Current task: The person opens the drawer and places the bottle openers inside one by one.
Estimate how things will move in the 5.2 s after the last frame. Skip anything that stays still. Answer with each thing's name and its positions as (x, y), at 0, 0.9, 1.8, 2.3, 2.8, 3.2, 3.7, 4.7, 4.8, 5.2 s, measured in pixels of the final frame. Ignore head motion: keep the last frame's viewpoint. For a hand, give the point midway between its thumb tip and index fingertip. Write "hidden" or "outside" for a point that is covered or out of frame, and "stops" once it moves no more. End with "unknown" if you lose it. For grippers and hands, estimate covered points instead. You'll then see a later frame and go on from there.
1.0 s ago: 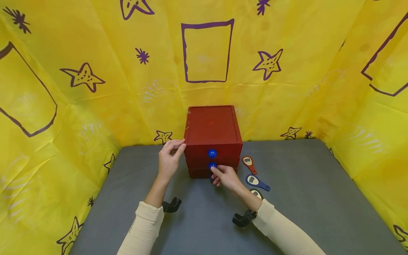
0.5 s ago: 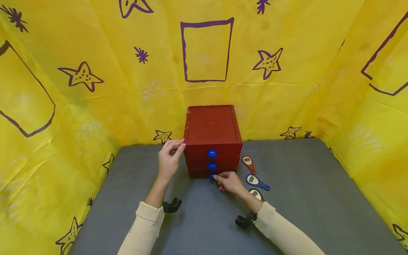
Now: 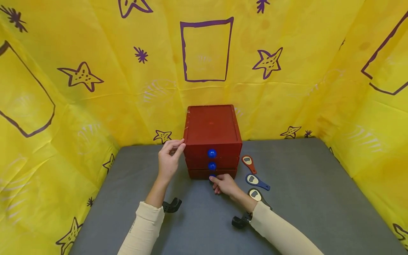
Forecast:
red drawer with blue knob: (212, 175) (213, 190) stops
black bottle opener: (258, 197) (258, 197) (258, 197) (258, 197) (258, 197) (259, 198) (259, 198) (254, 189) (253, 187) (234, 184)
right hand: (208, 184) (211, 216) (220, 225) (246, 203) (261, 206) (260, 206) (263, 207) (256, 195) (254, 194) (236, 189)

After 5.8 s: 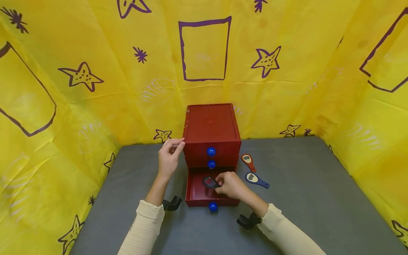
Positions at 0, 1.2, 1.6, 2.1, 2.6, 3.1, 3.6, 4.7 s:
black bottle opener: (212, 183) (202, 189) stops
right hand: (214, 188) (202, 190) (215, 184) (238, 178) (249, 177) (256, 180) (257, 183) (254, 185)

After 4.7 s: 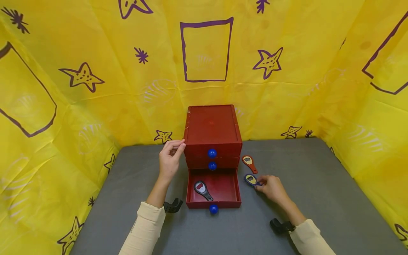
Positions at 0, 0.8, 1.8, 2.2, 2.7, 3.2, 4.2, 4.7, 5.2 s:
blue bottle opener: (254, 181) (248, 179) (227, 185) (219, 187) (216, 186) (214, 183) (218, 185) stops
right hand: (255, 187) (250, 184) (229, 190) (221, 192) (216, 191) (211, 187) (245, 168) (250, 165) (251, 168)

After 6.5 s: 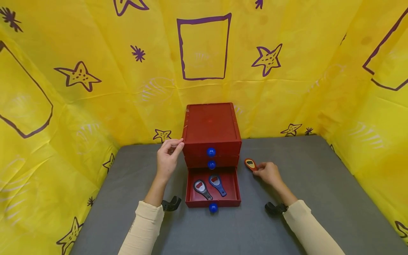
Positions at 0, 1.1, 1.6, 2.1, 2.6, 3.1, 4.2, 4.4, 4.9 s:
red bottle opener: (252, 166) (238, 176) (230, 181) (227, 181) (227, 183) stops
right hand: (254, 172) (243, 183) (234, 187) (232, 187) (227, 185) (226, 184) (216, 209) (214, 216) (213, 222)

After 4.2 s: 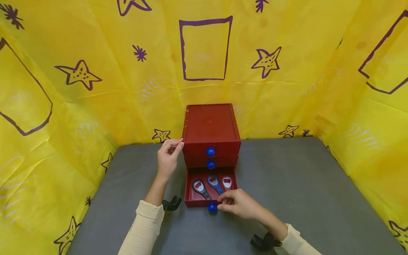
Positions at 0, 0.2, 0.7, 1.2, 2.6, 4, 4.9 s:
red drawer with blue knob: (212, 190) (212, 190) (212, 190) (212, 190) (211, 187) (211, 173) (210, 173)
right hand: (215, 208) (214, 215) (212, 221) (209, 216) (207, 209) (207, 181) (209, 180)

